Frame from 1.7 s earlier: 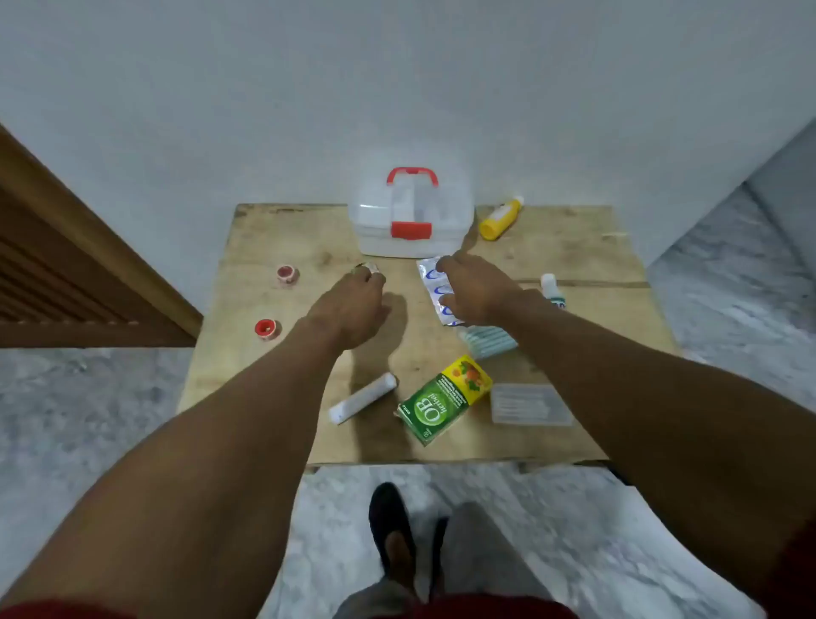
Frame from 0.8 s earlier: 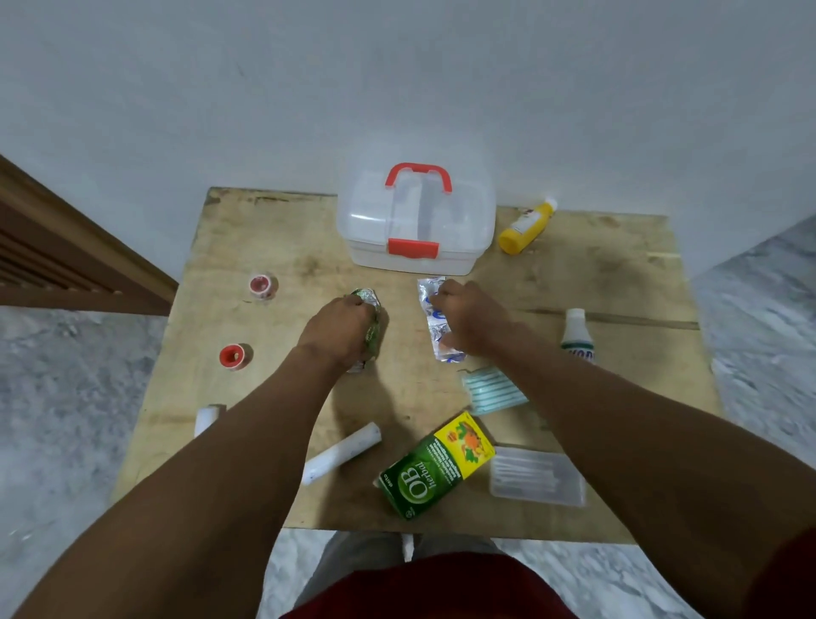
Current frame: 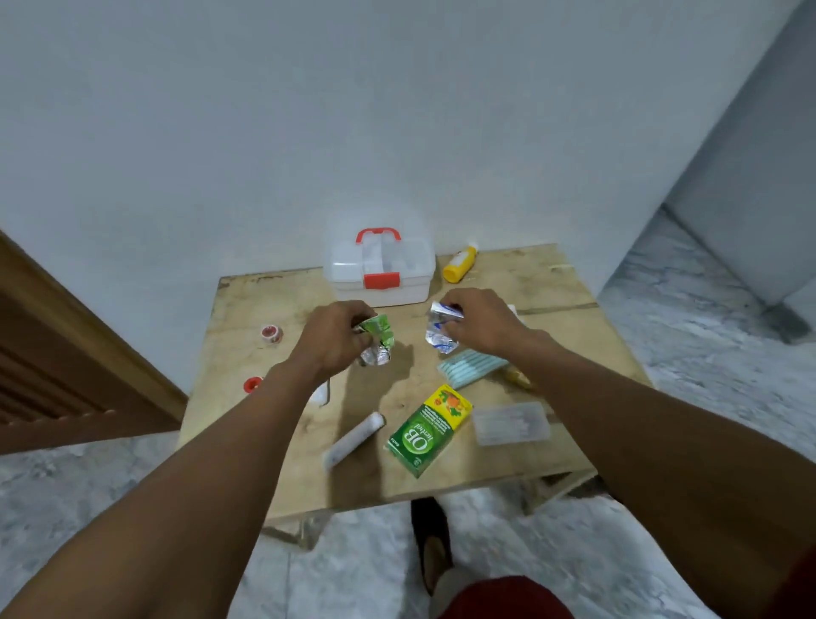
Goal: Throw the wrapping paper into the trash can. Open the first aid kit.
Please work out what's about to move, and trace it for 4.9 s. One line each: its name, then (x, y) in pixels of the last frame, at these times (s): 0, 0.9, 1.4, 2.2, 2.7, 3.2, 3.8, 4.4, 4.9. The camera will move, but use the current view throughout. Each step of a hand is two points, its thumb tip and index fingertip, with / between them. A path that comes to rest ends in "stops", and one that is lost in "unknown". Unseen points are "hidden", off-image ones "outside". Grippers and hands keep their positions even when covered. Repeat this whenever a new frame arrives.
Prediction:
green and silver wrapper: (377, 338) (776, 369) (716, 402) (598, 454) (576, 448) (576, 448) hidden hidden hidden
blue and silver wrapper: (442, 328) outside (785, 405) (623, 449) (595, 460) (595, 460) hidden hidden hidden
left hand: (369, 340)/(375, 324) outside (781, 391)/(767, 380) (617, 426)/(617, 428) (627, 430)/(614, 427) (743, 245)/(715, 236) outside (645, 322)/(601, 294) (402, 298)/(377, 285)
right hand: (448, 325)/(445, 319) outside outside (649, 423)/(645, 421) (652, 424)/(646, 421) (770, 244)/(758, 242) outside (704, 274)/(684, 244) (477, 260)/(474, 246)

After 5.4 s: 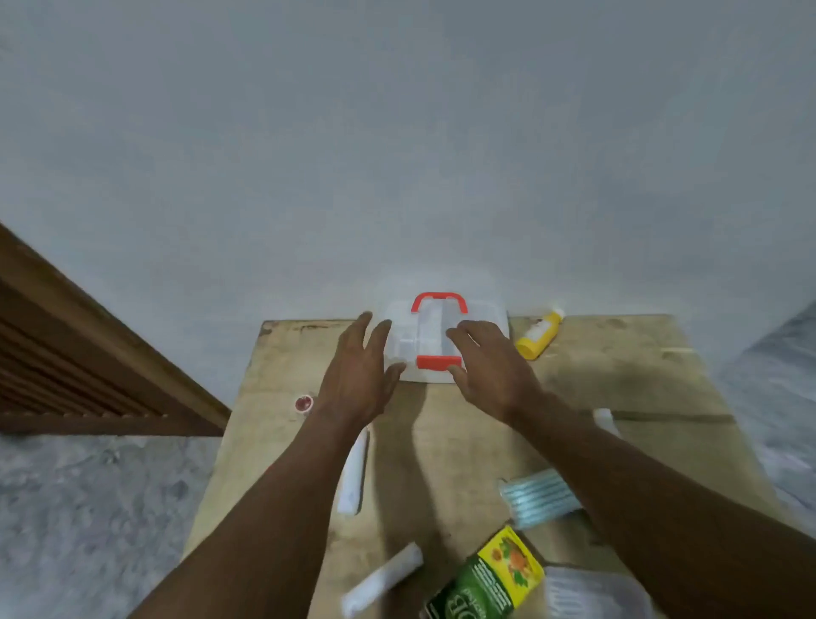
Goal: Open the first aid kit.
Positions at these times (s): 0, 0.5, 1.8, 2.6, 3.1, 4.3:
clear first aid kit with red handle: (441, 336) (440, 336) (444, 338) (444, 336) (442, 337) (434, 363)
left hand: (399, 361)/(381, 320) (404, 357)/(395, 316) (405, 359)/(395, 319) (403, 360)/(394, 318) (403, 360)/(394, 318) (409, 394)/(384, 362)
right hand: (456, 373)/(454, 338) (443, 354)/(456, 327) (431, 352)/(437, 362) (428, 350)/(437, 367) (448, 336)/(473, 330) (448, 352)/(455, 359)

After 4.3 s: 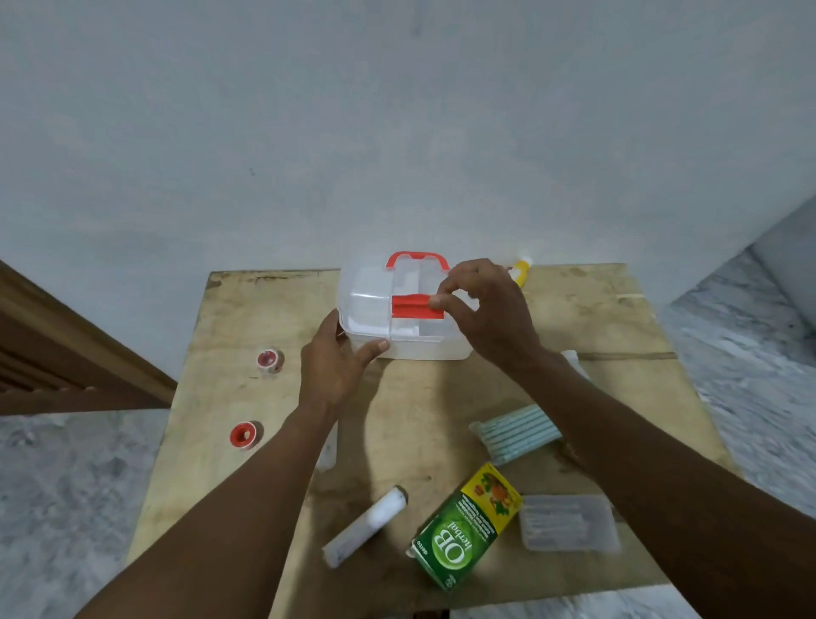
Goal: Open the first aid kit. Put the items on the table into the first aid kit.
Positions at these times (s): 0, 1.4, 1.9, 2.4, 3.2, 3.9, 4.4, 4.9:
clear first aid kit with red handle: (408, 313) (424, 299) (419, 304) (419, 309) (415, 311) (415, 317) (419, 313) (414, 304)
green and yellow OB Herbal box: (465, 525) (465, 525) (465, 525) (465, 525) (461, 533) (500, 320) (458, 307) (429, 300)
left hand: (388, 342)/(359, 310) (389, 338)/(344, 292) (409, 341)/(356, 293) (419, 345)/(367, 288) (412, 344)/(345, 286) (414, 348)/(347, 293) (417, 348)/(370, 297) (415, 341)/(370, 288)
right hand: (433, 295)/(440, 302) (466, 219)/(472, 194) (491, 324)/(491, 291) (517, 391)/(506, 358) (496, 525)/(457, 470) (529, 349)/(548, 304) (487, 309)/(490, 282) (414, 315)/(437, 283)

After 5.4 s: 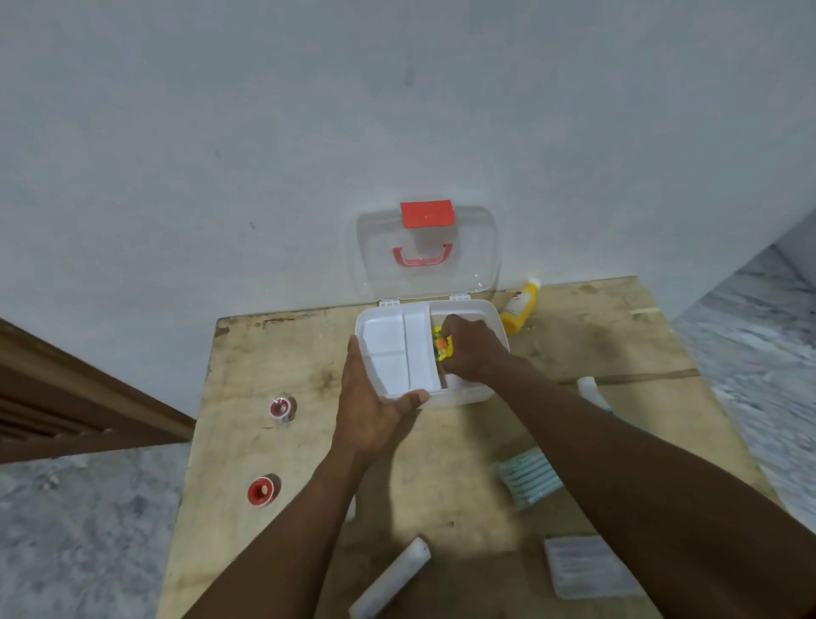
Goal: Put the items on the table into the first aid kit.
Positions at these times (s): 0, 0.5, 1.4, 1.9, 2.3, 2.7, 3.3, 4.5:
light blue face masks: (530, 476) (530, 476) (548, 425) (493, 359) (454, 370) (443, 379) hidden (449, 375)
yellow bottle with white cap: (520, 306) (520, 306) (520, 306) (520, 306) (520, 306) (520, 306) (520, 306) (506, 320)
left hand: (429, 389)/(382, 335) (425, 395)/(379, 338) (428, 395)/(377, 343) (432, 398)/(382, 341) (427, 397)/(380, 340) (430, 393)/(384, 337) (435, 388)/(370, 340) (437, 380)/(366, 331)
right hand: (438, 362)/(447, 338) (519, 373)/(514, 361) (558, 436)/(547, 392) (531, 347)/(516, 329) (466, 373)/(467, 349) (446, 377)/(449, 365) (449, 370)/(446, 365) (506, 293)/(515, 294)

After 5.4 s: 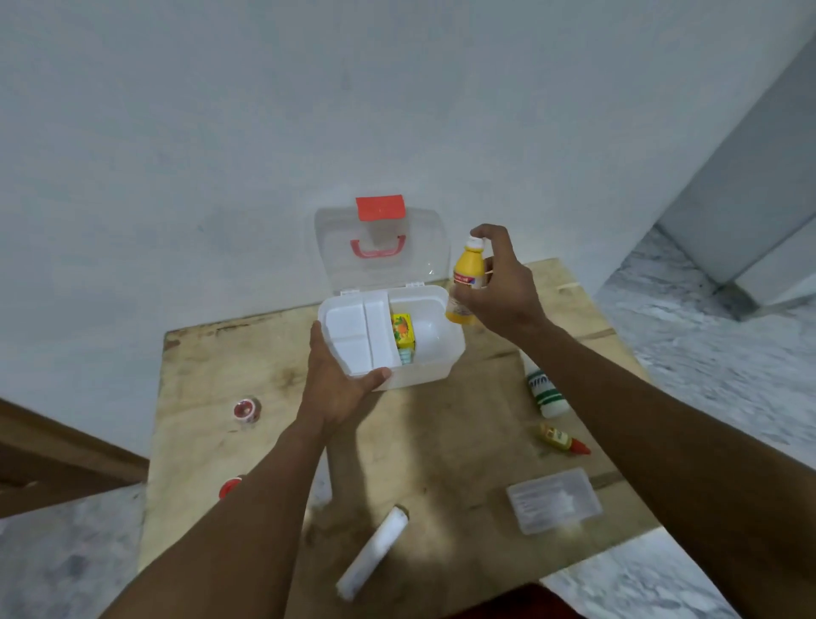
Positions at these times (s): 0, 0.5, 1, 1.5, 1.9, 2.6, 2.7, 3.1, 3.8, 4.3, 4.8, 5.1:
yellow bottle with white cap: (467, 279) (437, 303) (429, 306) (428, 313) stops
white bottle with green label: (543, 385) (543, 385) (543, 385) (543, 385) (543, 385) (543, 385) (543, 385) (543, 385) (557, 382) (537, 332) (458, 305) (443, 318)
right hand: (458, 287)/(474, 242) (430, 316)/(437, 271) (430, 317)/(433, 284) (441, 322)/(435, 293) (439, 320)/(435, 295) (483, 369)/(487, 334) (502, 392)/(506, 357) (545, 438)/(553, 403) (537, 385)/(548, 363) (511, 346)/(526, 287) (444, 323)/(457, 274) (440, 335)/(437, 293)

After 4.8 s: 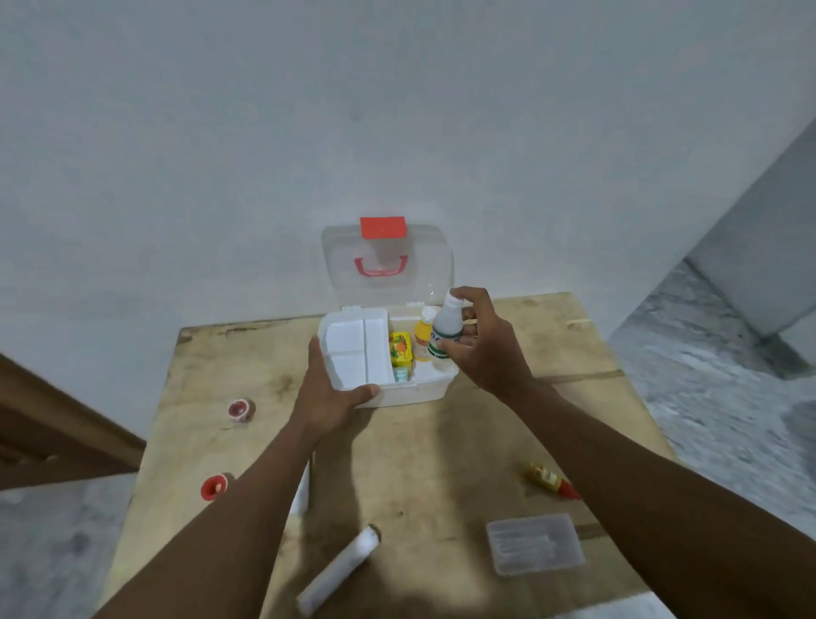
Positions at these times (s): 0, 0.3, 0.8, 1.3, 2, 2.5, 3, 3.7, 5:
white bottle with green label: (446, 328) (433, 344) (431, 352) (434, 350) (435, 349) (435, 349) (435, 349) hidden hidden
small yellow bottle with red cap: (551, 480) (551, 480) (551, 480) (551, 480) (551, 480) (533, 444) (479, 362) (419, 345) (416, 350)
left hand: (381, 389)/(340, 339) (382, 385)/(343, 335) (383, 384)/(343, 334) (382, 386)/(340, 340) (383, 386)/(322, 335) (380, 386)/(333, 338) (377, 390)/(335, 337) (381, 383)/(342, 329) (381, 382)/(342, 329)
right hand: (435, 345)/(452, 297) (434, 357)/(435, 315) (455, 355)/(441, 329) (451, 364)/(449, 334) (540, 477)/(544, 450) (537, 461)/(533, 435) (468, 371)/(469, 348) (412, 359)/(415, 337) (419, 349)/(421, 342)

